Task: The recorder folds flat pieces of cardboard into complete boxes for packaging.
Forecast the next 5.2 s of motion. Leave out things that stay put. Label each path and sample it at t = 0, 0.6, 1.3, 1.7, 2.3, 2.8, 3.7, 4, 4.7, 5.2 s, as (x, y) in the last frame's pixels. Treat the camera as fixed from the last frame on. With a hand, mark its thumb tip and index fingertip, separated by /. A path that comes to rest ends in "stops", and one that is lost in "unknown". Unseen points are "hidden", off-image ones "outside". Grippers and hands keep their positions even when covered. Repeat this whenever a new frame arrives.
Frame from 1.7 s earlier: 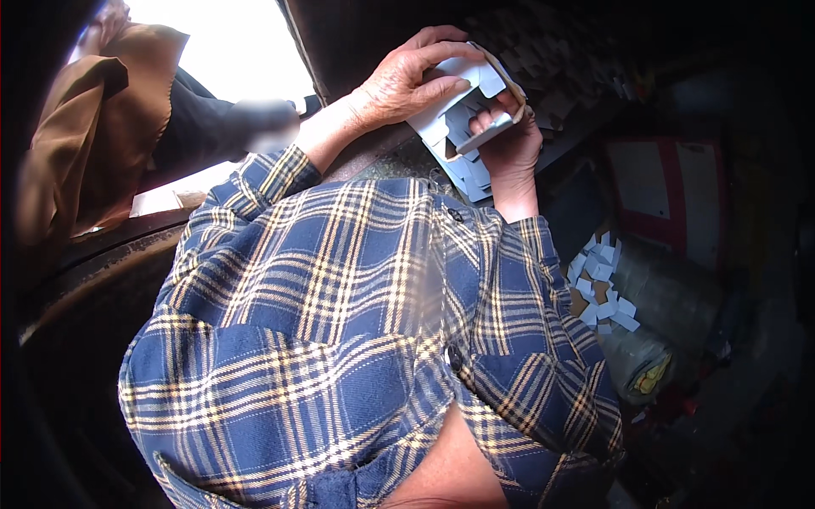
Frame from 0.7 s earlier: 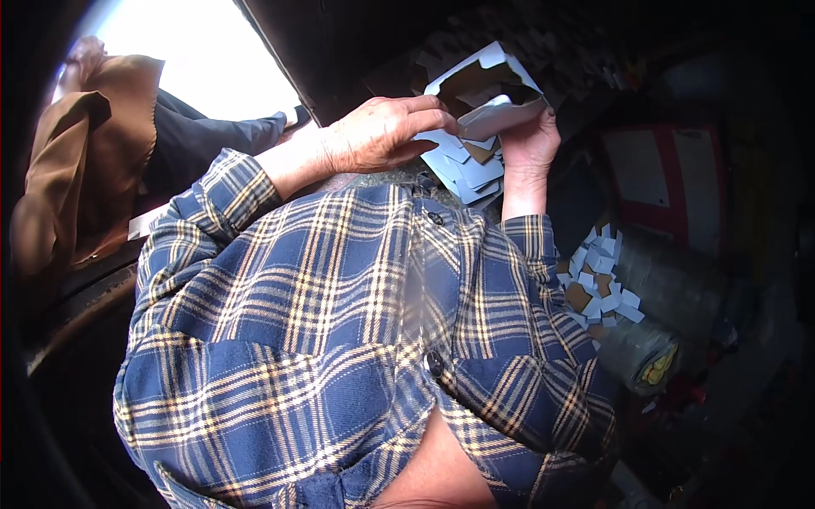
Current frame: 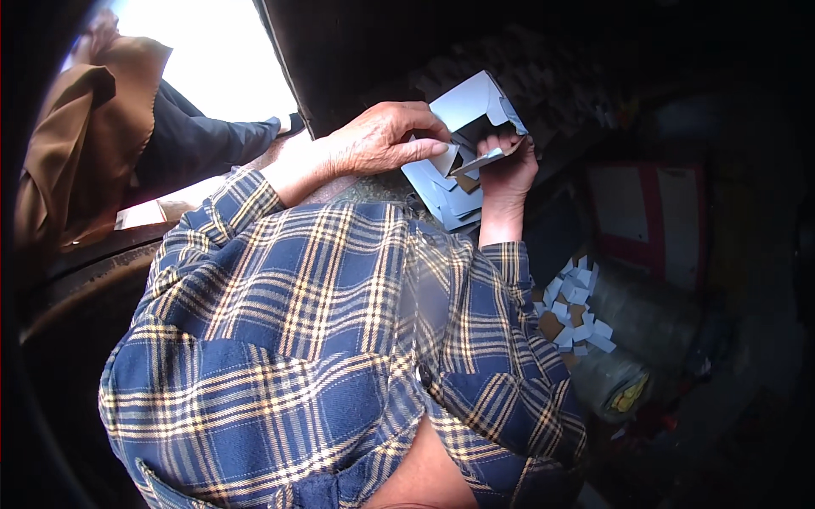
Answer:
white cardboard box: (476, 123) (477, 136) (466, 157) (447, 164) (439, 163) (431, 171) (415, 175) (413, 179) (402, 183) (404, 185)
left hand: (441, 147)/(440, 138) (447, 162)/(464, 130) (446, 185)/(471, 150) (440, 168)/(458, 149) (417, 160)/(446, 144) (422, 168)/(443, 137) (397, 180)/(432, 141) (401, 186)/(433, 143) (392, 140)/(414, 152) (407, 151)/(419, 175)
right hand: (524, 134)/(514, 146) (517, 136)/(510, 144) (505, 137)/(484, 120) (459, 158)/(446, 146) (457, 158)/(477, 134) (438, 160)/(454, 146) (435, 167)/(434, 160) (434, 170)/(432, 166) (429, 179)/(425, 176) (425, 180)/(418, 183)

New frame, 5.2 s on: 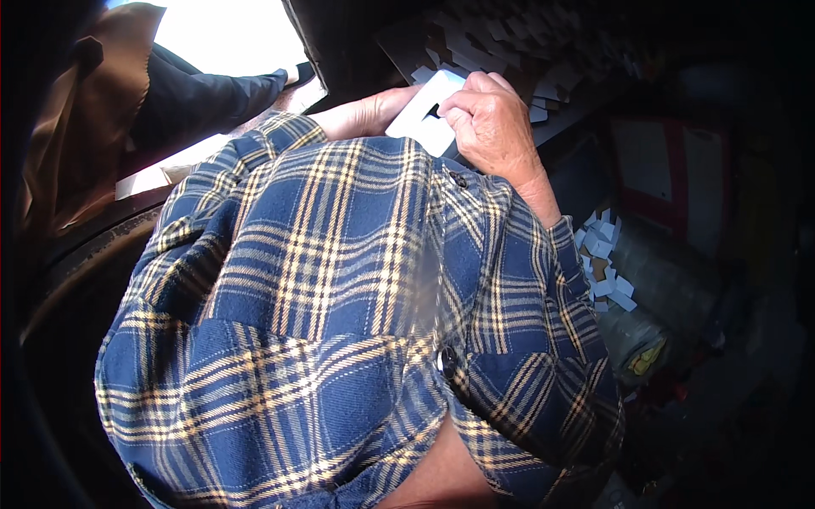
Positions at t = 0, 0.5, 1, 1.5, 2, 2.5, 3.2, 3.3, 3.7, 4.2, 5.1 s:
white cardboard box: (430, 117) (468, 109) (506, 89) (485, 92) (453, 98) (460, 91) (473, 116) (471, 124) (470, 120) (503, 104) (536, 65)
left hand: (432, 83)/(445, 109) (440, 56)/(474, 88) (436, 18)/(479, 53) (471, 73)/(477, 30) (440, 75)/(447, 50) (451, 68)/(463, 45) (458, 101)/(477, 73) (456, 103)/(475, 77) (454, 89)/(472, 72) (480, 62)/(499, 47) (541, 44)/(558, 13)
right hand: (456, 107)/(448, 110) (482, 96)/(472, 95) (567, 61)/(556, 56) (525, 52)/(512, 46) (468, 74)/(466, 68) (467, 88)/(476, 69) (489, 117)/(491, 99) (489, 124)/(489, 106) (478, 142)/(476, 140) (524, 133)/(516, 110) (526, 86)/(556, 45)

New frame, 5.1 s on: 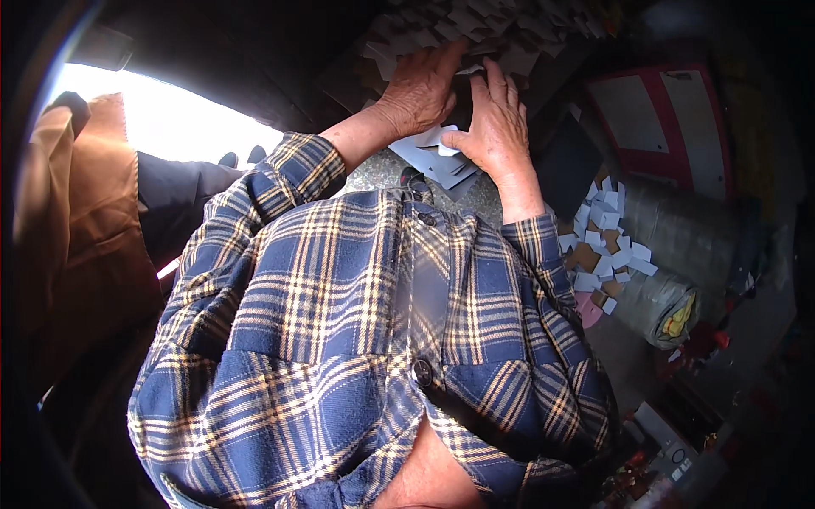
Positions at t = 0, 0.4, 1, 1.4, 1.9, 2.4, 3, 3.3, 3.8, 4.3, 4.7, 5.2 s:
white cardboard box: (456, 107) (457, 96) (464, 90) (466, 86) (462, 100) (473, 98) (474, 97) (476, 96) (477, 99) (473, 95) stops
left hand: (455, 81)/(460, 39) (462, 80)/(460, 41) (463, 82)/(464, 44) (449, 70)/(447, 34) (450, 78)/(454, 46) (453, 76)/(471, 59) (455, 79)/(471, 62) (454, 78)/(473, 58) (456, 81)/(474, 71) (474, 111)/(475, 68) (474, 105)/(473, 58) (472, 109)/(472, 60)
right hand: (454, 132)/(471, 75) (457, 95)/(471, 56) (477, 66)/(478, 59) (481, 60)/(483, 41) (462, 123)/(452, 114) (489, 110)/(488, 110) (496, 104)/(497, 93) (494, 102)/(498, 91) (499, 94)/(492, 75) (495, 87)/(487, 60) (476, 93)/(474, 68) (483, 92)/(484, 72)

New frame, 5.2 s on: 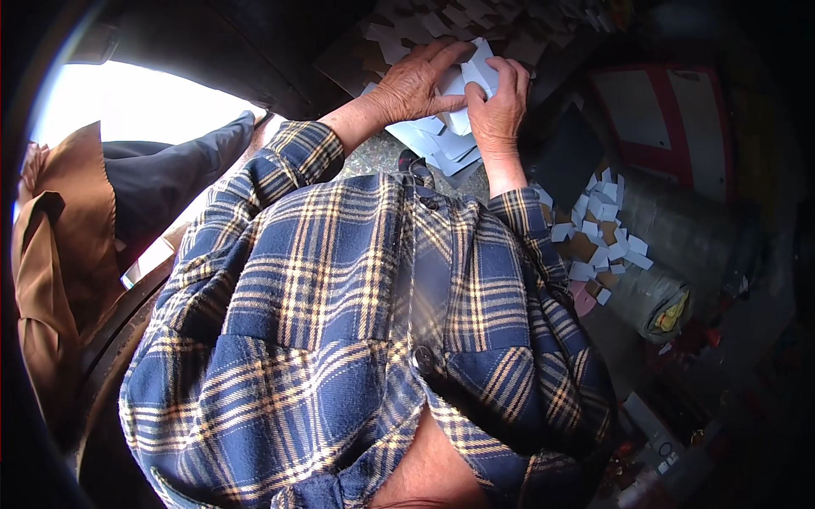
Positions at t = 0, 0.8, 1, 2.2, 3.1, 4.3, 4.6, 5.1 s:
white cardboard box: (465, 85) (456, 86) (458, 83) (422, 106) (389, 108) (395, 114) (375, 108) (376, 85)
left hand: (466, 104)/(468, 49) (465, 137)/(451, 56) (463, 133)/(452, 53) (410, 134)/(412, 73) (398, 110)/(369, 78) (370, 111)/(349, 72) (355, 105)/(346, 76) (350, 59)/(343, 9)
right hand: (479, 86)/(481, 64) (473, 83)/(473, 66) (478, 82)/(474, 68) (436, 126)/(454, 93) (434, 102)/(420, 97) (408, 112)/(424, 58) (389, 107)/(400, 58) (419, 76)/(413, 14)

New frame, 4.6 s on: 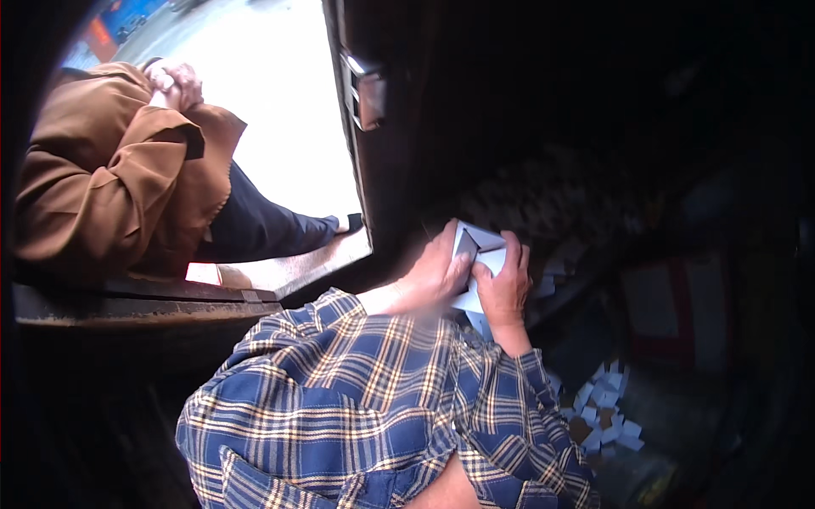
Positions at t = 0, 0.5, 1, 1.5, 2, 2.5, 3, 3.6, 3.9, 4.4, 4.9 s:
white cardboard box: (478, 265) (497, 250) (516, 241) (494, 236) (470, 256) (516, 243) (575, 159) (599, 193) (574, 220) (548, 234) (501, 246)
left hand: (473, 257)/(466, 233) (496, 228)/(491, 187) (510, 216)/(506, 181) (491, 204)/(492, 189) (454, 225)/(460, 233) (487, 224)/(491, 211) (461, 262)/(462, 256) (479, 238)/(481, 231) (544, 218)/(542, 182) (543, 246)/(540, 184) (482, 234)/(479, 208)
right hand: (483, 268)/(505, 235) (522, 254)/(536, 213) (521, 248)/(556, 206) (491, 267)/(543, 205) (496, 264)/(519, 243) (534, 256)/(535, 247) (562, 186)/(560, 179) (595, 215)/(599, 196) (589, 246)/(598, 223) (557, 248)/(562, 219) (514, 255)/(515, 245)

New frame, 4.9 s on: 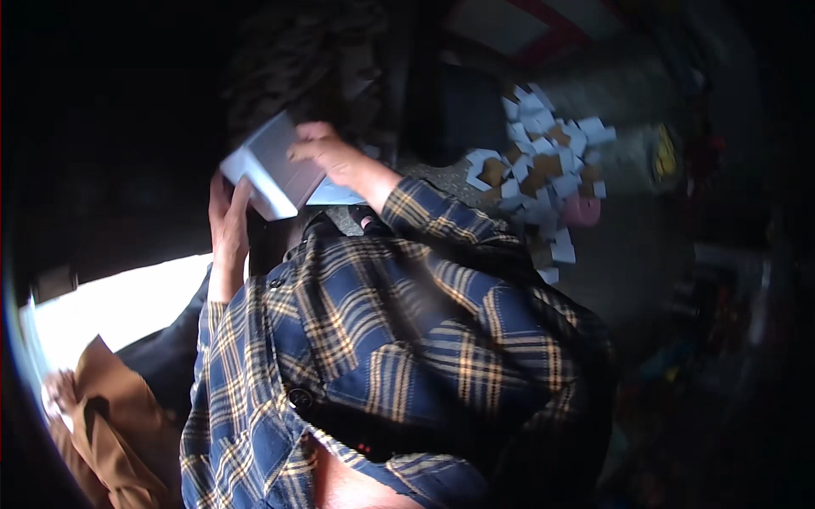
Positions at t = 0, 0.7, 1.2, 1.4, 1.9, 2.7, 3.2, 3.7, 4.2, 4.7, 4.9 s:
white cardboard box: (275, 165) (609, 132) hidden hidden hidden hidden hidden hidden hidden hidden hidden
flat white and brown cardboard box blank: hidden hidden hidden hidden outside outside outside (313, 49) (237, 137) (242, 152) (261, 159)
left hand: (247, 182)/(233, 165) (284, 244)/(284, 236) (294, 256)/(293, 250) (304, 255)/(304, 250) (326, 228)/(322, 225) (342, 239)/(338, 228) (342, 231)/(337, 220) (262, 114)/(294, 109) (211, 158)/(234, 143) (225, 148)/(251, 146) (238, 127)/(255, 139)
right hand: (291, 157)/(284, 149) (566, 137)/(575, 134) (402, 231)/(401, 228) (418, 207)/(419, 205) (408, 62)/(408, 52) outside (401, 2)/outside (391, 61)/(388, 56) (349, 115)/(339, 113) (275, 120)/(259, 102) (288, 132)/(285, 124)

